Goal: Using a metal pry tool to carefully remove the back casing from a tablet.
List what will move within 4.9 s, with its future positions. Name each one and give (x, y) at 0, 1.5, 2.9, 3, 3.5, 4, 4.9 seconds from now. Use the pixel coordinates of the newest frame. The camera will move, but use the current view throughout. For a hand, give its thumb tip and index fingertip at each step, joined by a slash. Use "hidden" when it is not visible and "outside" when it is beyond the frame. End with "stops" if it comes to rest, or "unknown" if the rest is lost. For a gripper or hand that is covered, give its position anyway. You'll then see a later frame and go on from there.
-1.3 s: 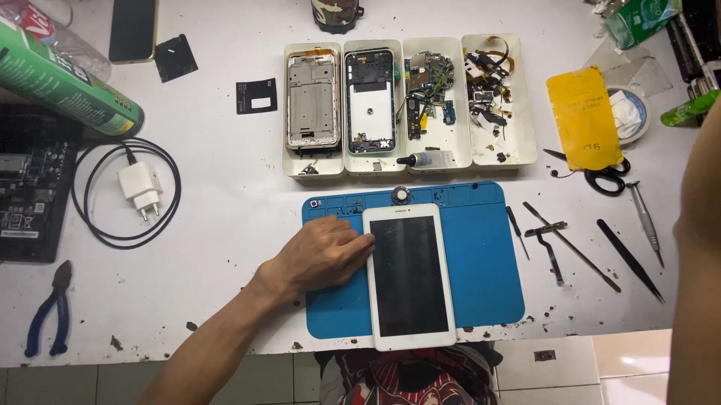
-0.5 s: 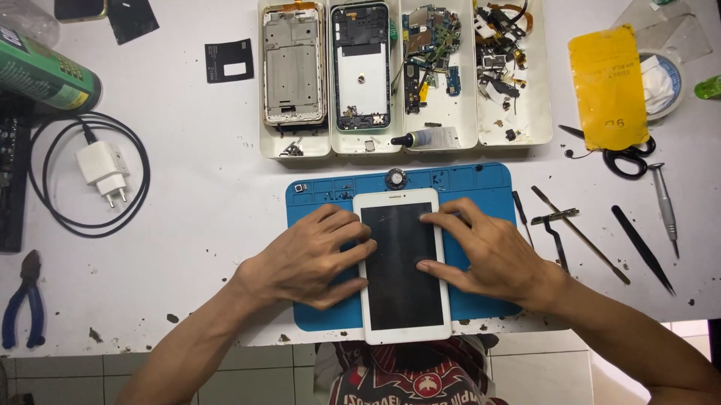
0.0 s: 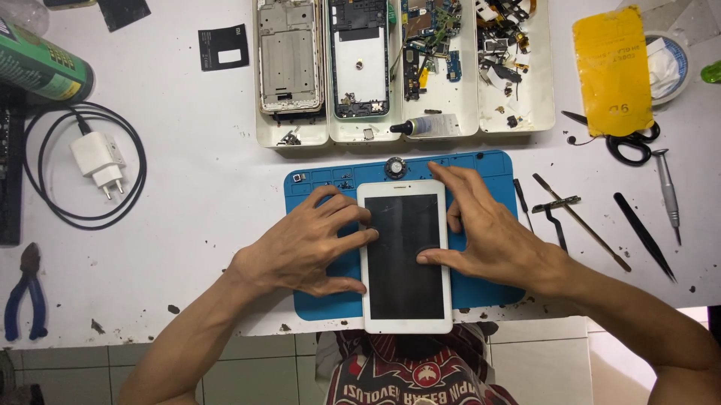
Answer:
white tablet with gold back: (404, 256) (355, 215) (401, 164) (399, 164) (399, 167) (401, 164) (406, 158)
left hand: (370, 293)/(369, 242) (321, 203)/(390, 186) (373, 217)/(369, 155) (373, 217)/(369, 154) (375, 221)/(368, 154) (387, 245)/(361, 149) (365, 206)/(363, 147)
right hand: (426, 256)/(433, 168) (414, 259)/(413, 184) (444, 247)/(434, 168) (443, 247)/(434, 169) (443, 246)/(434, 168) (444, 240)/(439, 161) (448, 226)/(437, 164)

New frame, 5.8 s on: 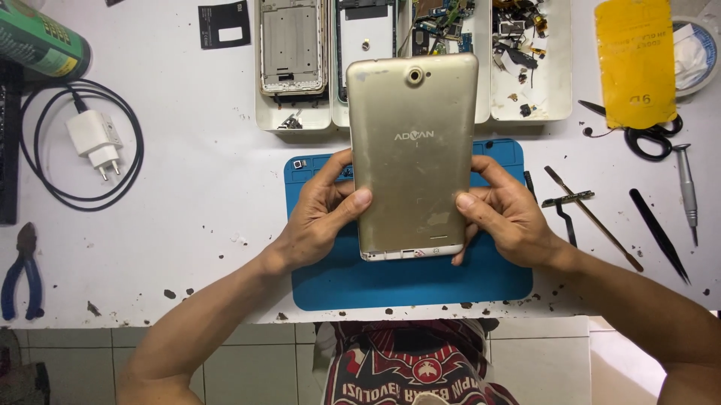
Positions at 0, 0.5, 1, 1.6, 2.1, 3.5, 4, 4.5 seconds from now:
white tablet with gold back: (412, 158) (412, 206) (429, 259) (435, 256) (443, 258) (410, 232) (457, 232) (449, 269)
left hand: (363, 194)/(376, 148) (374, 222)/(389, 188) (433, 279)/(397, 146) (444, 269)/(409, 140) (409, 233)/(394, 148) (376, 220)/(383, 214) (389, 257)/(407, 237) (392, 257)/(412, 240)
right hand: (465, 200)/(443, 166) (454, 216)/(428, 192) (444, 341)/(396, 209) (454, 333)/(391, 231) (458, 308)/(404, 241) (455, 255)/(429, 258) (460, 246)/(432, 236) (462, 261)/(430, 231)

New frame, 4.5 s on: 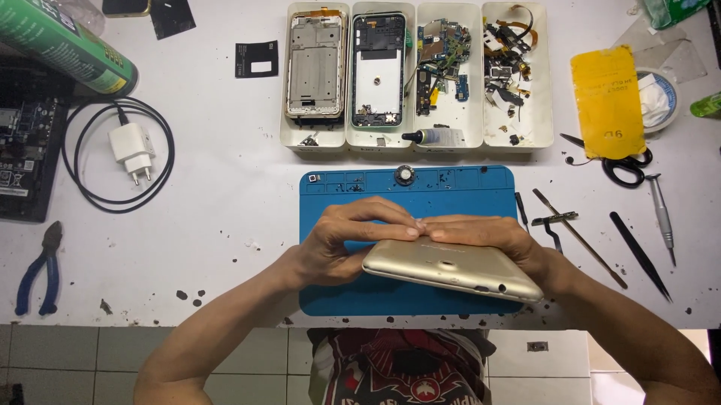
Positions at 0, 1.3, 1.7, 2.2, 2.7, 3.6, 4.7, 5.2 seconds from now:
white tablet with gold back: (449, 267) (437, 288) (434, 283) (393, 255) (377, 250) (395, 231) (415, 232) (407, 239)
gold metal pry tool: (580, 239) (580, 239) (580, 239) (580, 239) (580, 239) (580, 239) (580, 239) (622, 227)
left hand: (399, 253)/(418, 236) (425, 295)/(450, 296) (444, 314)/(466, 297) (412, 265)/(436, 250) (377, 268)/(424, 241) (407, 277)/(449, 189) (414, 294)/(435, 193) (404, 303)/(418, 203)
right hand: (462, 263)/(432, 235) (439, 268)/(430, 261) (479, 284)/(467, 259) (474, 259)/(466, 253) (460, 259)/(458, 245) (456, 273)/(455, 262) (598, 228)/(604, 213) (572, 247)/(580, 234)

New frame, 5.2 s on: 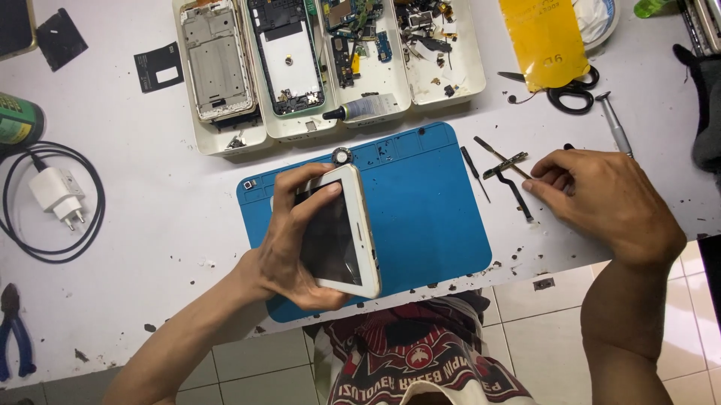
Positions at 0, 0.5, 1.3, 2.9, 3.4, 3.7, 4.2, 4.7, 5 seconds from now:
white tablet with gold back: (336, 231) (331, 233) (309, 242) (295, 243) (299, 245) (300, 242) (306, 239) stops
gold metal pry tool: (527, 177) (530, 154) (554, 157) hidden (422, 23) (385, 103) (388, 123) (291, 190) hidden
black flex cable with small circuit strip: (506, 180) (508, 163) (505, 160) hidden outside stops
left hand: (350, 295)/(334, 192) (344, 298)/(327, 194) (321, 309)/(300, 198) (317, 324)/(286, 199) (313, 312)/(287, 201) (317, 303)/(298, 216) (327, 297)/(307, 213) (331, 296)/(315, 209) (333, 295)/(316, 209)
right hand: (529, 192)/(536, 177) (529, 165)/(540, 155) (523, 171)/(528, 143) unknown

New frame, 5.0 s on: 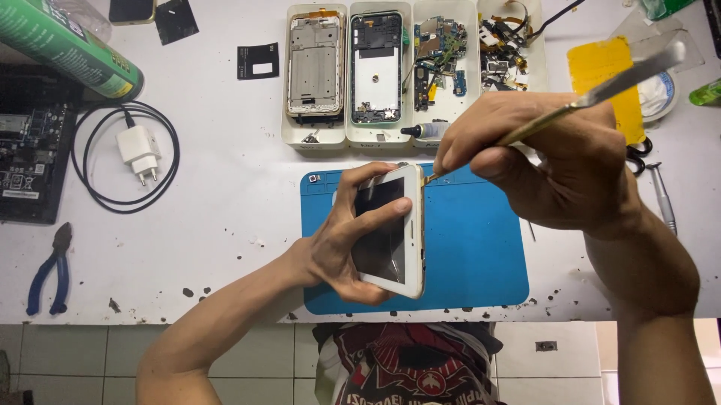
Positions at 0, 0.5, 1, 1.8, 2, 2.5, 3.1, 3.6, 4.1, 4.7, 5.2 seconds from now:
gold metal pry tool: (535, 124) (434, 95) (359, 95) (562, 144) (639, 111) (570, 145) (558, 159) (546, 128) (474, 130) (445, 155) (574, 147)
right hand: (480, 167)/(461, 155) (415, 147)/(398, 138) (366, 146)/(350, 137) (608, 155)/(550, 93) (572, 126)/(535, 108) (510, 183)/(489, 168) (485, 187)/(472, 173) (456, 184)/(448, 165) (431, 202)/(412, 187) (430, 195)/(410, 176) (487, 194)/(488, 172)

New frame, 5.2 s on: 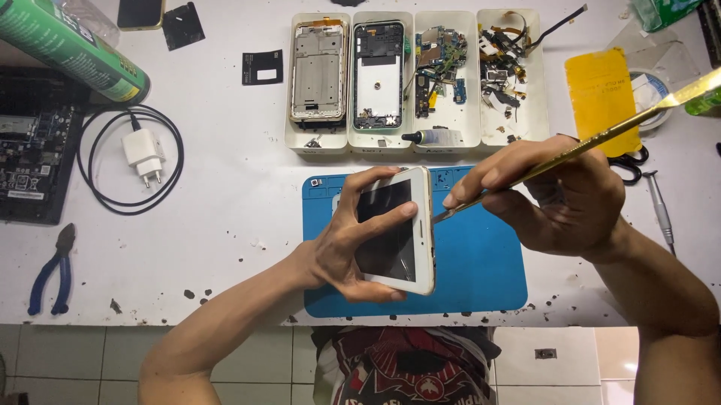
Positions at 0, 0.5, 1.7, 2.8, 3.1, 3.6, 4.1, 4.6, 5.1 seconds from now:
gold metal pry tool: (569, 155) (567, 173) (426, 158) (574, 172) (572, 176) (562, 208) (448, 202) (514, 197) (579, 176)
right hand: (485, 199)/(486, 178) (477, 210)/(475, 198) (426, 220)/(410, 197) (485, 215)/(478, 200) (476, 220)/(472, 207) (467, 246)/(459, 228) (439, 241)/(424, 226) (455, 237)/(441, 226) (491, 209)/(482, 195)

